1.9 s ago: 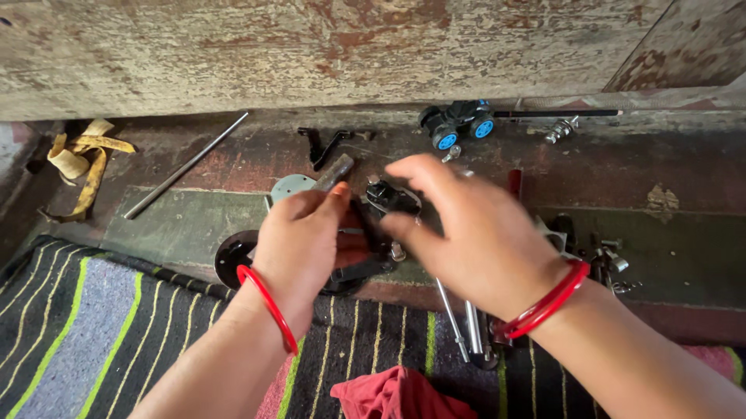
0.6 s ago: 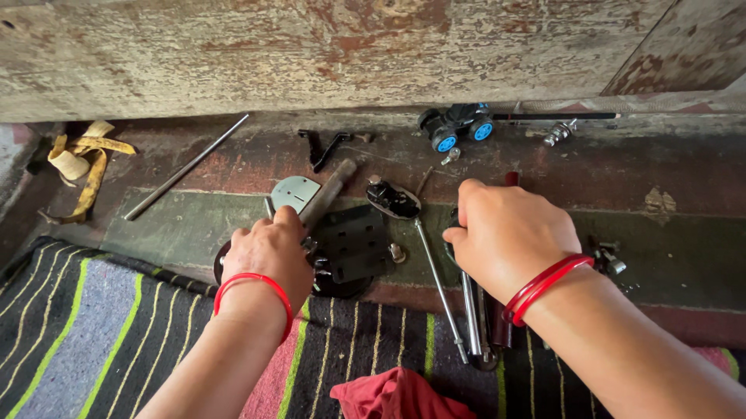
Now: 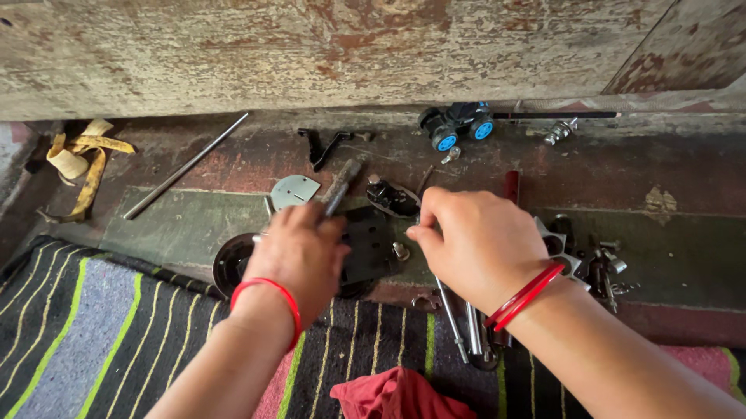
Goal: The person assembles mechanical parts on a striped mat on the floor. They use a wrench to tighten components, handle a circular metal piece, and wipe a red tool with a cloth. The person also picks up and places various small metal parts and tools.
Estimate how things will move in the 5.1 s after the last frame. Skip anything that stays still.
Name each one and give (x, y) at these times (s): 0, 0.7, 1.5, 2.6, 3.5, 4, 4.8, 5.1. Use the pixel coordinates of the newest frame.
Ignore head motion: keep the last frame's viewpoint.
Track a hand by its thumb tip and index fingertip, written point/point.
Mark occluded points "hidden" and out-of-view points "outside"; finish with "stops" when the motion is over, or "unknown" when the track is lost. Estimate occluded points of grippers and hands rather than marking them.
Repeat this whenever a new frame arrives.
black rectangular plate with holes: (366, 242) (366, 242) (366, 242) (366, 242) (372, 254) (435, 202) (506, 224) (532, 232)
glossy black round disc: (356, 289) (356, 289) (356, 289) (356, 289) (356, 289) (356, 289) (362, 272) (359, 233)
slim shiny steel shaft: (445, 300) (445, 300) (432, 259) hidden hidden (479, 305) stops
left hand: (337, 252)/(335, 225) (401, 297)/(378, 249) (370, 285)/(361, 265) (380, 280)/(356, 208) (383, 296)/(337, 230) (389, 289)/(375, 225) (365, 295)/(337, 246) (357, 229)/(346, 215)
right hand: (413, 230)/(431, 224) (403, 234)/(420, 229) (447, 282)/(459, 275) (447, 288)/(451, 287) (396, 279)/(386, 232) (452, 165)/(450, 162) (449, 206)/(439, 209) (382, 231)/(379, 194)

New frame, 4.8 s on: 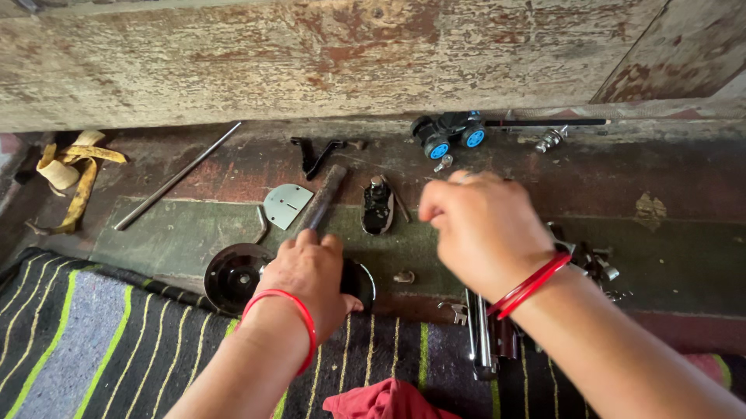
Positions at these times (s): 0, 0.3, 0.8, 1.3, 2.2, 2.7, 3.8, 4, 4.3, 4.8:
black rectangular plate with holes: (493, 234) (521, 242) (521, 242) (496, 241) (457, 240) hidden hidden hidden (463, 201) (463, 201)
glossy black round disc: (352, 284) (347, 247) (478, 236) (478, 260) (433, 250) stops
black oval machine part: (377, 206) (377, 206) (377, 206) (377, 206) (377, 206) (387, 210) (397, 225) (435, 218) (466, 224) hidden
left hand: (358, 306)/(329, 256) (348, 240)/(338, 225) (408, 279)/(399, 214) (377, 276)/(382, 263) (386, 277)/(386, 221) (390, 279)/(384, 248) (371, 213)/(373, 230) (373, 229)/(355, 217) (379, 264)/(363, 213) (333, 257)/(312, 201)
right hand: (440, 215)/(430, 218) (372, 243)/(369, 206) (468, 191)/(463, 192) (462, 230)/(464, 225) (480, 223)/(485, 218) (427, 229)/(428, 208) (411, 225)/(409, 211) (452, 204)/(441, 193) (512, 217)/(499, 213) (401, 256)/(392, 219)

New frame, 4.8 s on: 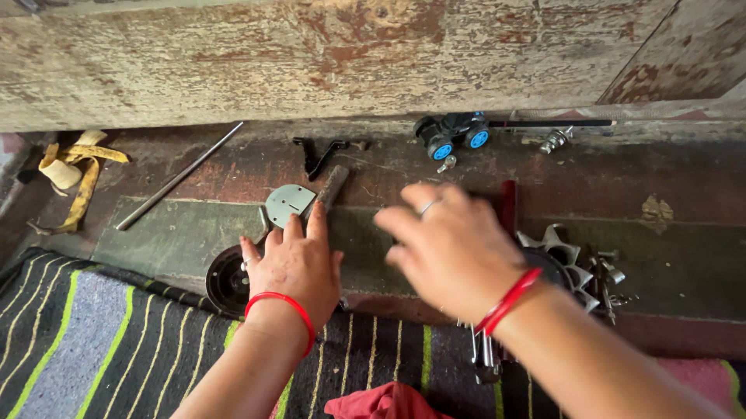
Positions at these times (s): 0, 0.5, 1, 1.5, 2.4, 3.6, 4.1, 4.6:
thick grey metal bar: (323, 204) (331, 227) (394, 222) (435, 280) (427, 305) stops
round metal dish with centre hub: (231, 280) (231, 280) (231, 280) (231, 280) (309, 233) (404, 242) (397, 253) (411, 269)
short bent metal rod: (263, 222) (263, 222) (263, 222) (263, 222) (263, 222) hidden hidden (401, 265)
left hand: (335, 258)/(314, 201) (337, 255)/(312, 240) (391, 233)/(389, 225) (320, 253)/(285, 195) (341, 235)/(302, 223) (289, 260)/(292, 241) (360, 232)/(350, 216) (360, 225)/(370, 223)
right hand: (403, 257)/(395, 220) (430, 265)/(417, 256) (410, 196)/(429, 167) (420, 250)/(422, 188) (388, 253)/(398, 202) (394, 239)/(412, 238) (399, 234)/(406, 236) (389, 267)/(397, 235)

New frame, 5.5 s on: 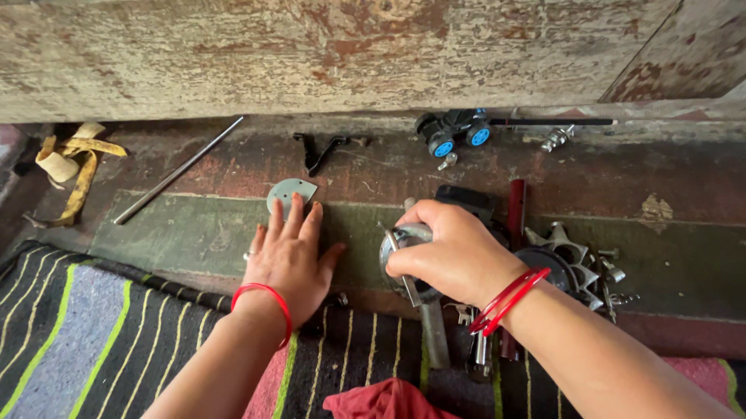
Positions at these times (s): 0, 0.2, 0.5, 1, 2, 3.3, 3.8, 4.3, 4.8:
round metal dish with centre hub: (410, 258) (410, 260) (409, 259) (410, 252) (411, 276) (409, 252) (400, 256) (405, 272) (414, 259)
silver half-round plate: (291, 196) (294, 204) (305, 229) (313, 236) (360, 257) (360, 257) (360, 257) (360, 257) (375, 262)
short bent metal rod: (400, 261) (400, 265) (398, 264) (401, 259) (417, 276) (412, 261) (399, 254) (404, 280) (417, 262)
small black metal block: (337, 299) (337, 299) (337, 299) (337, 299) (337, 299) hidden (346, 244) (396, 232) (406, 208)
left hand: (340, 245)/(315, 198) (351, 257)/(315, 205) (328, 261)/(305, 207) (319, 255)/(277, 216) (294, 224)/(257, 217) (346, 300)/(312, 282) (330, 230)/(332, 214) (350, 227)/(343, 211) (374, 287)/(379, 236)
right hand: (393, 269)/(400, 243) (391, 268)/(398, 245) (391, 268)/(398, 245) (392, 262)/(400, 241) (395, 258)/(402, 255) (393, 239)/(400, 231) (384, 248)/(382, 221) (392, 261)/(388, 231) (406, 239)/(404, 211)

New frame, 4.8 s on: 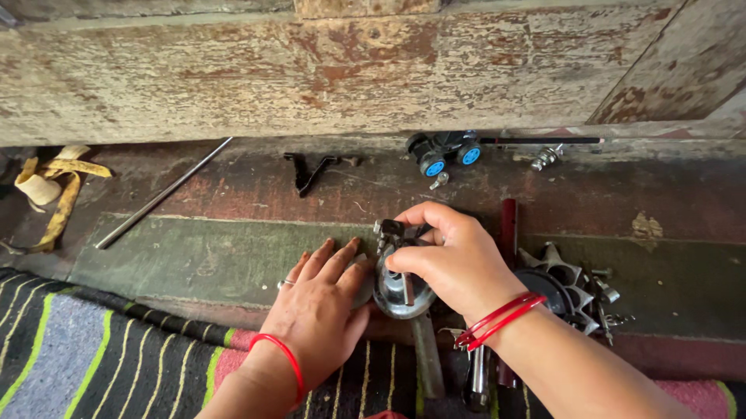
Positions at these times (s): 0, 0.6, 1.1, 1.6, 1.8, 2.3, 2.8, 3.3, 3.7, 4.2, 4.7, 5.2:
thick grey metal bar: (423, 328) (423, 328) (423, 328) (423, 328) (423, 328) (423, 328) (423, 328) (423, 328) (423, 328) (427, 376) (395, 339) (338, 331)
round metal dish with centre hub: (403, 283) (406, 286) (378, 306) (373, 307) (369, 295) (354, 289) (285, 303) (299, 303) stops
silver half-round plate: (364, 285) (293, 283) (242, 282) stops
short bent metal rod: (407, 283) (410, 287) (375, 308) (364, 295) (363, 271) (374, 251) (357, 251) (345, 254) (328, 241) (300, 274) (281, 291) (281, 291)
small black metal block: (394, 232) (397, 236) (345, 259) (299, 279) (306, 266) hidden hidden hidden hidden hidden hidden hidden
left hand: (363, 310)/(367, 257) (291, 284)/(300, 244) (362, 255)/(351, 239) (312, 284)/(302, 259) (313, 278)/(291, 254) (341, 248)/(349, 246) (271, 266)/(285, 257) (311, 240)/(324, 223) (294, 242)/(305, 231) (295, 279)/(294, 268) (331, 317)/(277, 259) (288, 296)/(259, 254)
right hand: (395, 261)/(393, 232) (394, 265)/(392, 236) (369, 294)/(363, 261) (365, 295)/(362, 274) (368, 272)/(362, 257) (380, 250)/(371, 242) (375, 261)/(368, 252) (373, 264)/(364, 249) (376, 258)/(378, 249) (397, 297)/(402, 248) (382, 308)/(382, 255) (327, 304)/(359, 245)

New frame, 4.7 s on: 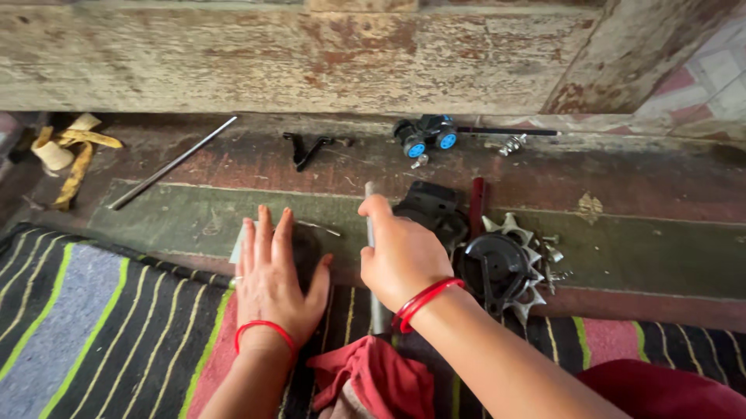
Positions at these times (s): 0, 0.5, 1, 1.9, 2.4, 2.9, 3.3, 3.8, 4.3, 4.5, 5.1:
thick grey metal bar: (374, 258) (332, 260) (317, 255) stops
small metal spring: hidden hidden hidden hidden hidden hidden hidden hidden (367, 275) (340, 267) (336, 246)
left hand: (325, 261)/(282, 211) (290, 242)/(267, 208) (324, 255)/(290, 218) (319, 252)/(301, 222) (318, 252)/(300, 223) (317, 253)/(298, 224) (317, 251)/(298, 222) (317, 250)/(295, 222) (316, 248)/(294, 220) (315, 251)/(293, 221) (326, 248)/(290, 218)
right hand: (367, 253)/(368, 210) (323, 248)/(350, 204) (341, 241)/(333, 216) (407, 266)/(402, 250) (402, 263)/(397, 261) (406, 259)/(402, 251) (409, 270)/(405, 269) (410, 273)/(404, 275) (369, 258)/(361, 254) (338, 253)/(337, 248) (340, 261)/(328, 233)

